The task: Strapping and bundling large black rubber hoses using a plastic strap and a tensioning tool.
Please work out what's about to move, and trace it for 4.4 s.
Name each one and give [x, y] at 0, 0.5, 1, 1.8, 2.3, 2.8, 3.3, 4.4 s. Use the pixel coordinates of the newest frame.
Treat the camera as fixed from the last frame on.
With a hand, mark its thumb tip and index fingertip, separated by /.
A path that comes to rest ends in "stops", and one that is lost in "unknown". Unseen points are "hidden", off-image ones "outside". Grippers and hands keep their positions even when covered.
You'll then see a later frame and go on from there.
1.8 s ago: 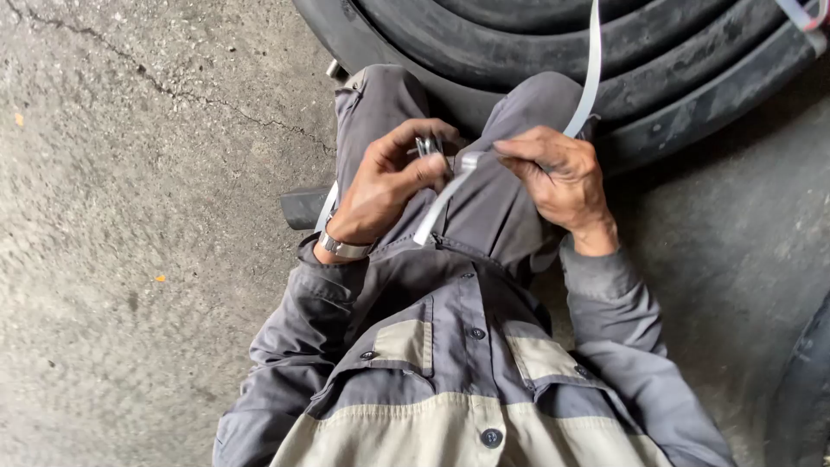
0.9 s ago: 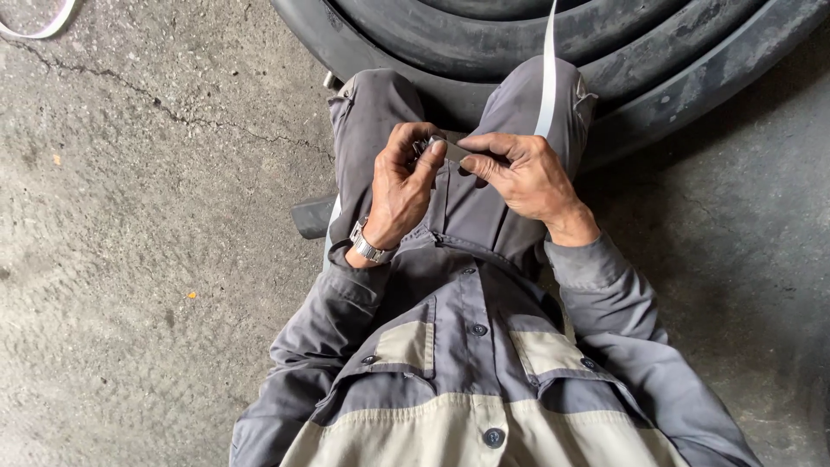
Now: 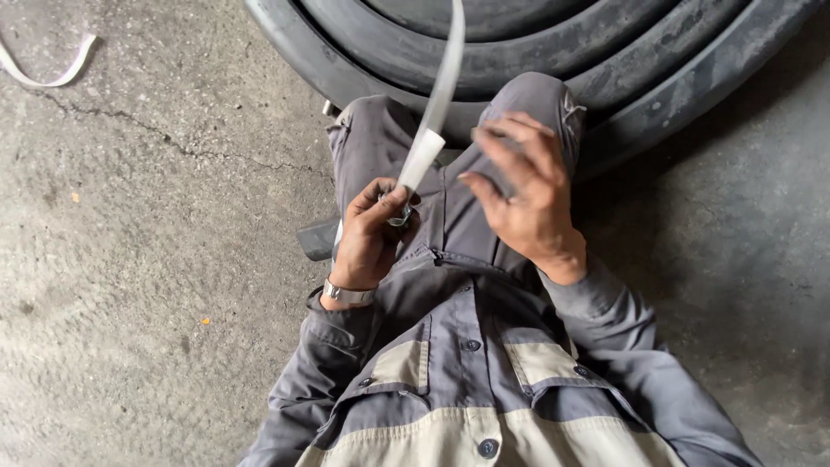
white plastic strap: [437, 110] [478, 116] [523, 115] [498, 113] [448, 126] [484, 113] [508, 98] [467, 115]
metal wire buckle: [399, 211] [415, 199] [416, 181] [426, 171] [430, 173] [428, 164] [424, 163] [436, 193]
left hand: [396, 189]/[400, 194] [435, 188]/[437, 192] [438, 203]/[418, 140] [436, 196]/[410, 155] [434, 196]/[414, 161] [427, 184]/[407, 141] [440, 189]/[407, 139] [439, 199]/[430, 191]
right hand: [457, 173]/[477, 127] [434, 171]/[431, 166] [471, 145]/[466, 137] [459, 160]/[450, 163] [451, 176]/[438, 169] [454, 161]/[435, 160] [450, 153]/[440, 151] [448, 161]/[447, 157]

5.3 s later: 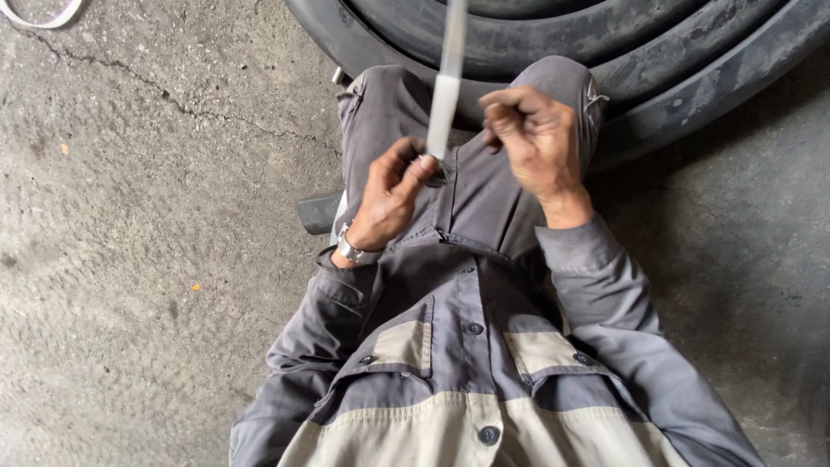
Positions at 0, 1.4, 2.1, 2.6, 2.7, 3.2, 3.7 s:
white plastic strap: [446, 88] [368, 102] [432, 86] [394, 72] [382, 75] [435, 54] [444, 43]
metal wire buckle: [432, 169] [380, 141] [439, 163] [400, 128] [385, 130] [396, 139] [410, 149]
left hand: [430, 159]/[439, 155] [374, 130]/[377, 133] [436, 156]/[438, 160] [392, 119]/[402, 120] [380, 123]/[388, 124] [399, 161]/[396, 149] [416, 153]/[415, 147]
right hand: [490, 111]/[482, 108] [496, 159]/[475, 151] [461, 99]/[435, 86] [459, 100]/[445, 87] [450, 101]/[434, 87] [419, 150]/[395, 153] [423, 136]/[394, 123]

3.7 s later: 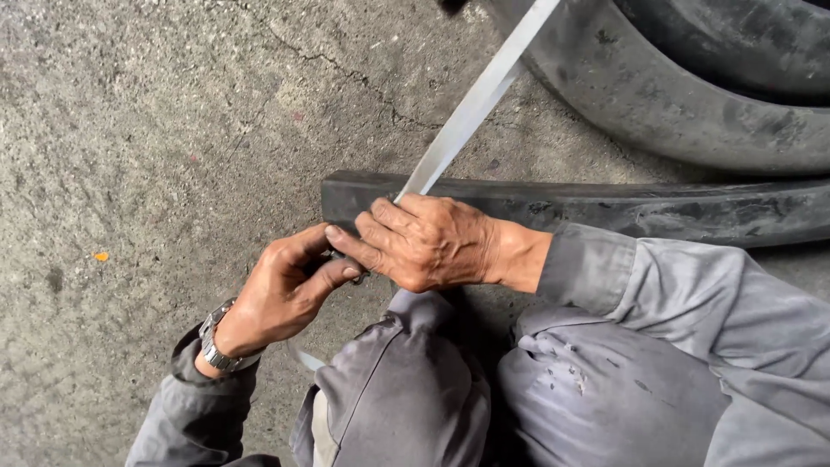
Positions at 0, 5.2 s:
white plastic strap: [460, 123] [417, 121]
left hand: [356, 269]/[358, 251] [362, 191]/[364, 190]
right hand: [375, 255]/[336, 223] [789, 55]/[820, 24]

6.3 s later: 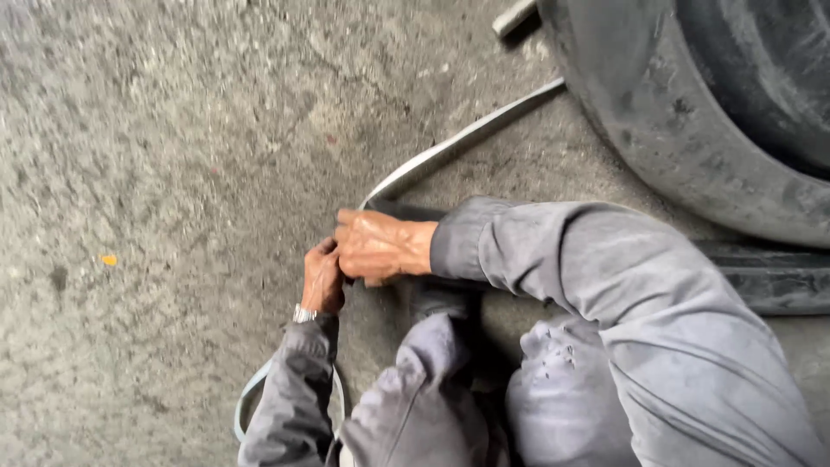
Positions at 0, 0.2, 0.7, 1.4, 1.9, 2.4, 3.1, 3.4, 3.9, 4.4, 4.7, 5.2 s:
white plastic strap: [409, 166] [433, 173] [334, 317] [787, 139] outside [586, 184] [550, 148] [560, 186] [608, 201] [636, 211] [669, 192] [714, 150]
coiled black rubber hose: [700, 130] [698, 100] [590, 23] [710, 141] [749, 192] [642, 218] [592, 204] [621, 217] [584, 203] [601, 214] [608, 159] [578, 161]
left hand: [342, 237]/[349, 233] [336, 248]/[342, 242] [282, 371]/[296, 375] outside unknown
right hand: [342, 214]/[361, 236] [332, 244]/[352, 252] [319, 161]/[331, 111] [425, 219]/[411, 184] [608, 173]/[578, 175] [712, 117]/[720, 109] [664, 162]/[668, 159] [667, 168]/[664, 172] [732, 168]/[701, 168] [759, 188]/[732, 178] [773, 162]/[751, 156] [806, 135]/[796, 128]

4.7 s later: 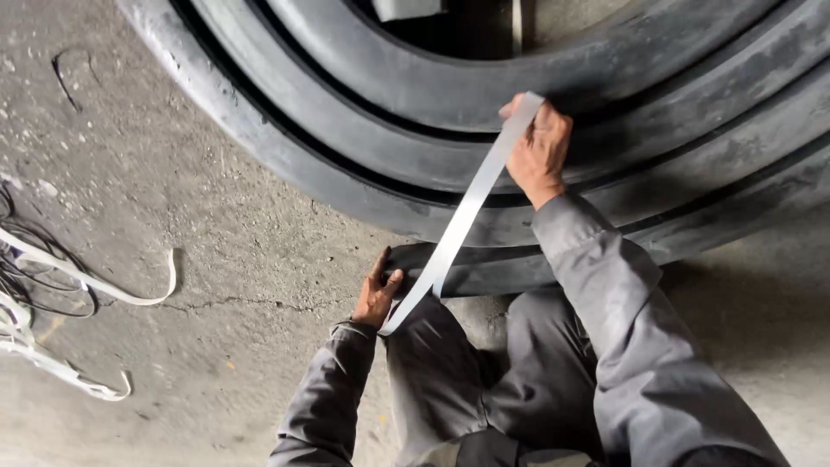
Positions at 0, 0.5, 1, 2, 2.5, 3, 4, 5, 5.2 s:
white plastic strap: [469, 208] [453, 178] [427, 236] [369, 364] [453, 358] [477, 371] [451, 191] [447, 180] [456, 194]
metal wire buckle: hidden hidden hidden hidden hidden hidden [474, 53] [497, 69] [498, 66]
coiled black rubber hose: [493, 136] [486, 147] [497, 140] [490, 159] stops
left hand: [401, 271]/[388, 247] [386, 258]/[376, 239] [389, 264]/[379, 238] [398, 310]/[408, 311] [443, 307]/[450, 312] [433, 328]/[438, 347] [472, 93]/[475, 80] [444, 84]/[449, 76] [457, 106]/[472, 98]
right hand: [521, 101]/[514, 102] [510, 75]/[502, 77] unknown

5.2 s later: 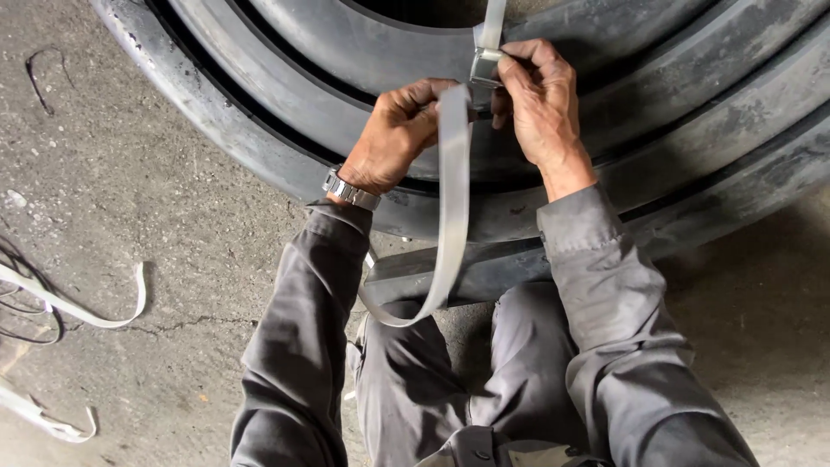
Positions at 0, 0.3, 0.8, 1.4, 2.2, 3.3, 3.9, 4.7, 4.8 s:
white plastic strap: [454, 195] [483, 202] [449, 212] [448, 218] [445, 218] [442, 212] [443, 211] [446, 205] [448, 206]
metal wire buckle: [486, 67] [487, 67] [485, 69] [478, 74] [481, 76] [462, 89] [467, 76] [471, 84] [473, 89]
left hand: [448, 104]/[463, 95] [447, 97]/[458, 97] [462, 124]/[440, 90] [467, 100]/[455, 86] [468, 114]/[456, 88] [468, 101]/[465, 83] [470, 104]/[455, 72] [469, 96]/[455, 76] [470, 96]/[454, 70]
right hand: [501, 57]/[497, 56] [502, 57]/[499, 55] [502, 58]/[496, 56] [494, 63]/[489, 65] [497, 63]/[491, 67] [476, 91]/[467, 63] [467, 94]/[469, 80] [466, 103]/[479, 44] [470, 108]/[478, 53]

